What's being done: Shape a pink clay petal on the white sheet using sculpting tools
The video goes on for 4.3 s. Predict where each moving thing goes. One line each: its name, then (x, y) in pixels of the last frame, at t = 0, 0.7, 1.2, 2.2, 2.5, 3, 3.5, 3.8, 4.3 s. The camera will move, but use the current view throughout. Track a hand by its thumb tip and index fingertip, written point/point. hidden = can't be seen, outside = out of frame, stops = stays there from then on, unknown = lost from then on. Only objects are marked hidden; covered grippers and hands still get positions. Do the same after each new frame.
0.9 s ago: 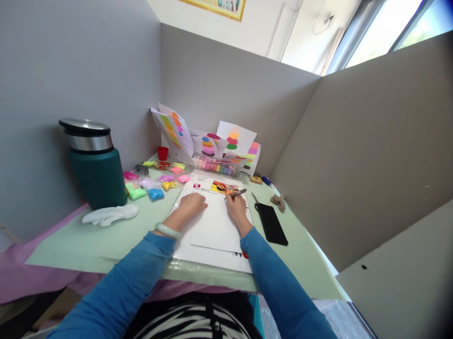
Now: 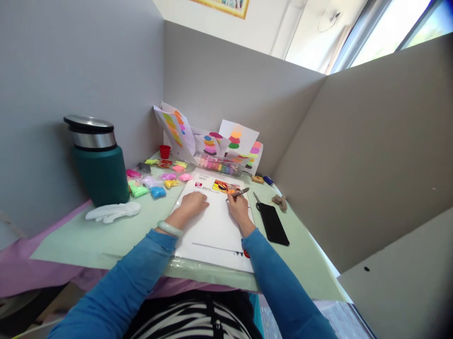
dark gray pen: (238, 195) (237, 196) (235, 198) (219, 214) (216, 217) (214, 219) (218, 208) (214, 216) (214, 217)
right hand: (230, 195)/(229, 198) (229, 198)/(229, 202) (228, 201)/(227, 204) (209, 223)/(212, 226) (205, 226)/(208, 229) (202, 228)/(205, 231) (206, 214)/(210, 217) (202, 223)/(207, 227) (203, 224)/(206, 228)

